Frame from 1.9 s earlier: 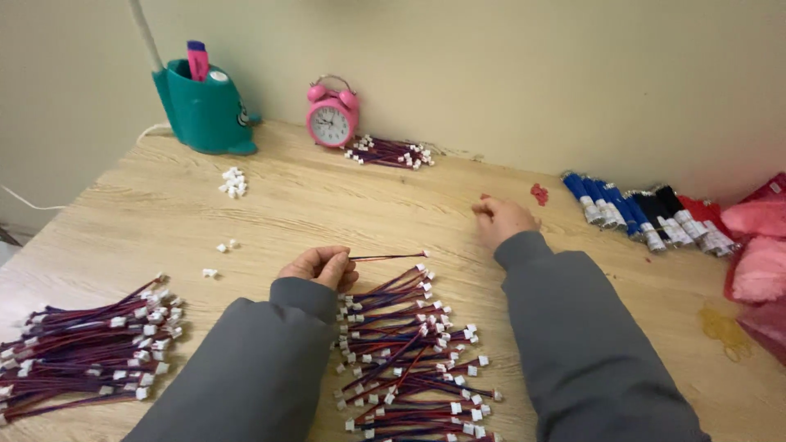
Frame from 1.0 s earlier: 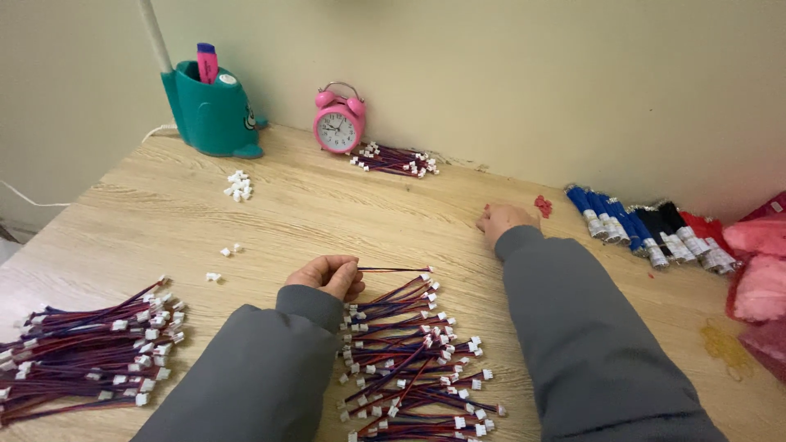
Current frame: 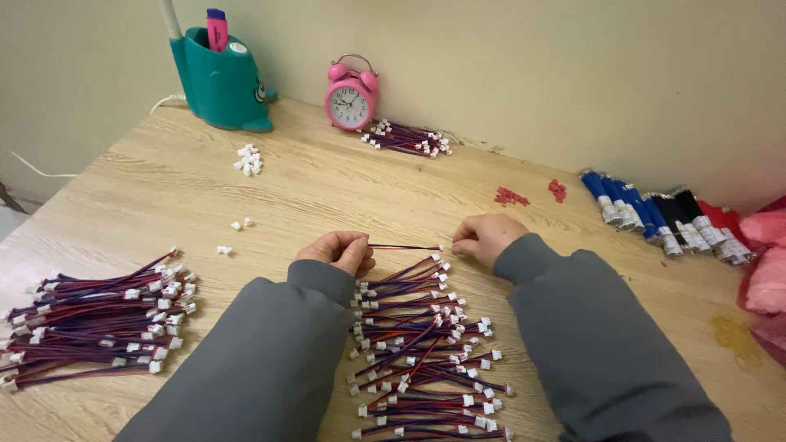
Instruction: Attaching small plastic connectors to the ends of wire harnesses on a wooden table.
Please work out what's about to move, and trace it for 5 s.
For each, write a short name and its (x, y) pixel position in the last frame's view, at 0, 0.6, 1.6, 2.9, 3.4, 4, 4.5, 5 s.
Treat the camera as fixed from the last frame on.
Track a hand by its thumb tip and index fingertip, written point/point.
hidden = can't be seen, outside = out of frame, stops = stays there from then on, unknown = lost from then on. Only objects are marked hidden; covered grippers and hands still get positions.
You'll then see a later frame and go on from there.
red and blue wire harness: (400, 247) (399, 246) (373, 234) (374, 242) (377, 244) (380, 246) hidden hidden
small bunch of wire harnesses: (407, 139) (407, 139) (407, 139) (407, 139) (407, 139) (407, 139) (398, 137) (395, 168)
left hand: (362, 241)/(366, 239) (365, 241)/(366, 237) (364, 234)/(358, 225) (365, 239)/(359, 222) (369, 241)/(362, 221) (378, 246)/(385, 229) (389, 258)/(389, 255) (382, 261)/(385, 260)
right hand: (455, 248)/(457, 242) (468, 227)/(474, 220) (376, 240)/(376, 233) (376, 243)/(374, 239) (377, 246)/(374, 239) (385, 250)/(379, 238) (416, 146)/(423, 135) (420, 150)/(424, 149)

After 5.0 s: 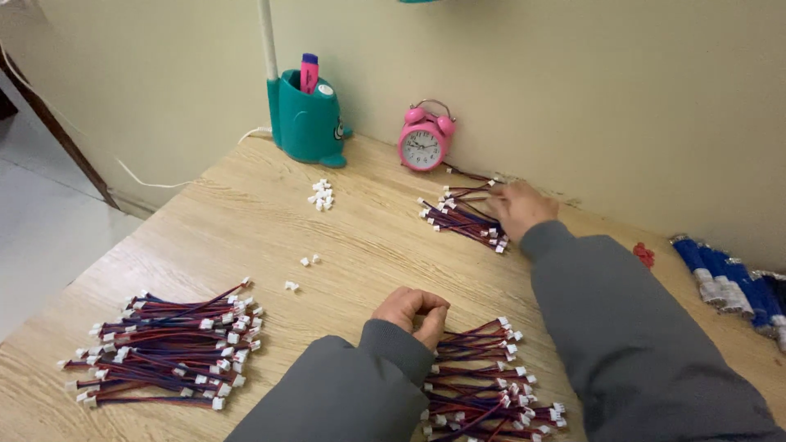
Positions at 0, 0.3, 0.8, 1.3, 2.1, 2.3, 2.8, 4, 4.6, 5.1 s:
large bunch of wire harnesses: (483, 383) (483, 383) (483, 383) (483, 383) (483, 383) (483, 383) (483, 383) (484, 391) (220, 418) (212, 346)
small bunch of wire harnesses: (468, 221) (467, 226) (467, 226) (467, 226) (460, 260) (455, 257) (482, 272) stops
red and blue wire harness: hidden hidden (475, 176) (473, 193) (467, 231) stops
left hand: (441, 311)/(444, 311) (444, 309)/(445, 303) (437, 309)/(442, 307) (441, 310)/(441, 300) (425, 296)/(435, 282) (426, 288)/(434, 274) (433, 289)/(437, 278) (464, 440)/(466, 400) (172, 431)/(187, 403) (189, 370)/(213, 318)
right hand: (489, 197)/(491, 194) (484, 187)/(475, 168) (502, 193)/(497, 176) (502, 210)/(491, 211) (472, 286)/(470, 270) (467, 276)/(472, 271) (496, 251)/(500, 252) outside/(521, 410) (500, 425)/(496, 391) (513, 417)/(508, 410)

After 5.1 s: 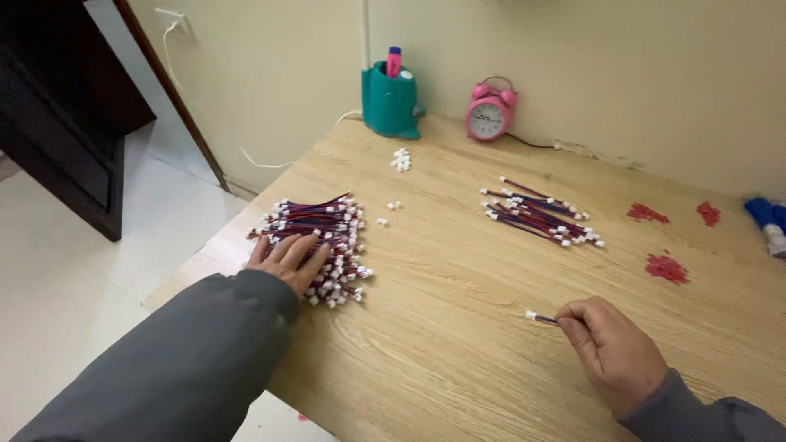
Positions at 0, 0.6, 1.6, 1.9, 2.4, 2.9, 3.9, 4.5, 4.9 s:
large bunch of wire harnesses: (322, 273) (294, 275) stops
red and blue wire harness: (553, 320) (573, 318) (544, 287) (546, 278) (548, 275) (546, 277) (552, 284) (537, 269) (540, 272)
left hand: (310, 284)/(327, 246) (435, 230)/(388, 197) (515, 275)/(519, 274) (503, 263)/(507, 263) (510, 258)/(511, 258) (512, 256)/(513, 253) (516, 260)/(518, 259) (521, 257)/(521, 257) (522, 259)/(518, 252)
right hand: (563, 323)/(559, 321) (566, 324)/(557, 315) (573, 275)/(569, 264) (675, 265)/(664, 244) (680, 300)/(656, 281) (673, 303)/(661, 288) (653, 316)/(660, 322) (547, 285)/(547, 271) (542, 281)/(548, 267)

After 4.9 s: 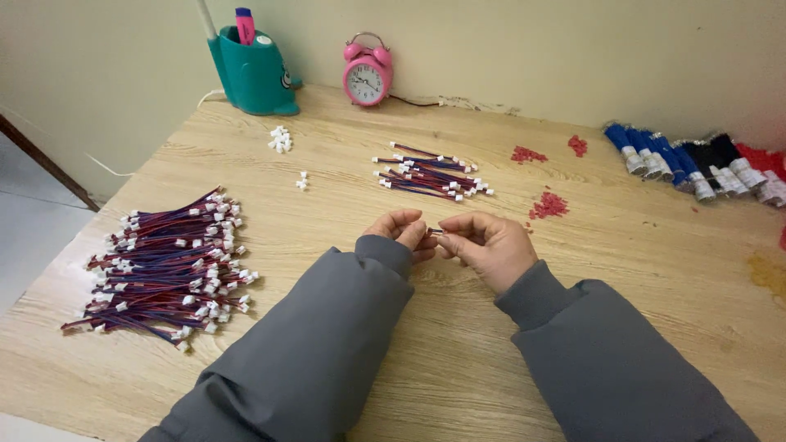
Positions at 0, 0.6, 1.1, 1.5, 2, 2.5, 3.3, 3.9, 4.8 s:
red and blue wire harness: (437, 232) (440, 236) (442, 235) (437, 235) (440, 236) (449, 293) stops
red and blue wire harness: hidden hidden hidden hidden hidden (423, 194) (439, 218) (434, 238) (442, 231)
left hand: (423, 223)/(419, 216) (433, 233)/(427, 221) (430, 232)/(426, 218) (428, 229)/(423, 213) (433, 234)/(428, 218) (419, 228)/(422, 227) (398, 224)/(380, 203) (399, 214)/(405, 211) (408, 224)/(411, 218)
right hand: (440, 241)/(444, 226) (440, 236)/(439, 229) (441, 237)/(444, 229) (444, 235)/(440, 227) (443, 242)/(438, 233) (456, 207)/(459, 197) (459, 220)/(467, 217) (570, 235)/(579, 232) (531, 237)/(535, 230)

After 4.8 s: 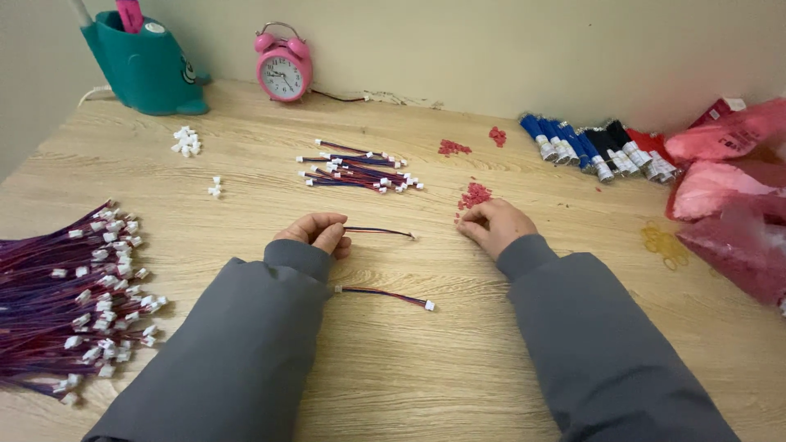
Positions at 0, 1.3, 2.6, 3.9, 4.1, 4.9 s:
red and blue wire harness: (376, 230) (344, 227) (346, 231) (372, 270) stops
red and blue wire harness: hidden hidden hidden (366, 193) (375, 213) (386, 225)
left hand: (340, 226)/(343, 219) (350, 225)/(342, 208) (353, 231)/(344, 207) (363, 234)/(359, 226) (358, 231)/(356, 230) (353, 225)/(350, 216)
right hand: (462, 227)/(466, 220) (355, 225)/(352, 217) (362, 229)/(352, 219) (393, 185)/(393, 184) (408, 208)/(411, 202) (419, 224)/(425, 220)

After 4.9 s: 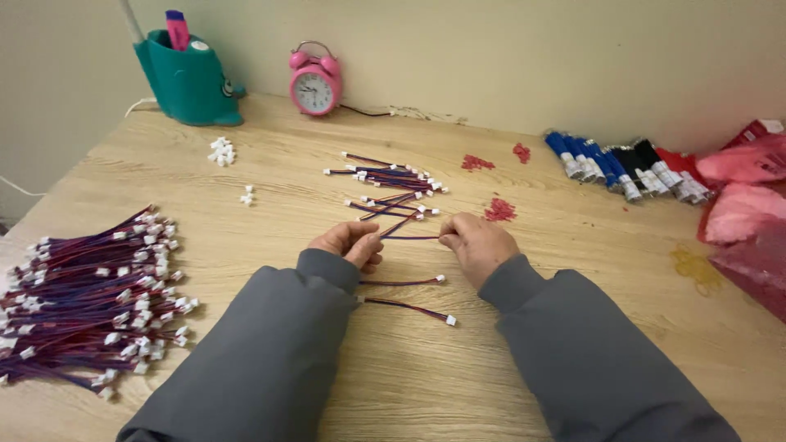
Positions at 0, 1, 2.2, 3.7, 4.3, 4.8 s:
red and blue wire harness: (409, 238) (409, 246) (379, 232) (373, 233) (381, 236) (379, 236)
right hand: (442, 238)/(447, 235) (476, 230)/(479, 233) (389, 231)/(389, 223) (377, 235)/(363, 223) (376, 238)/(375, 234) (377, 239)/(376, 230)

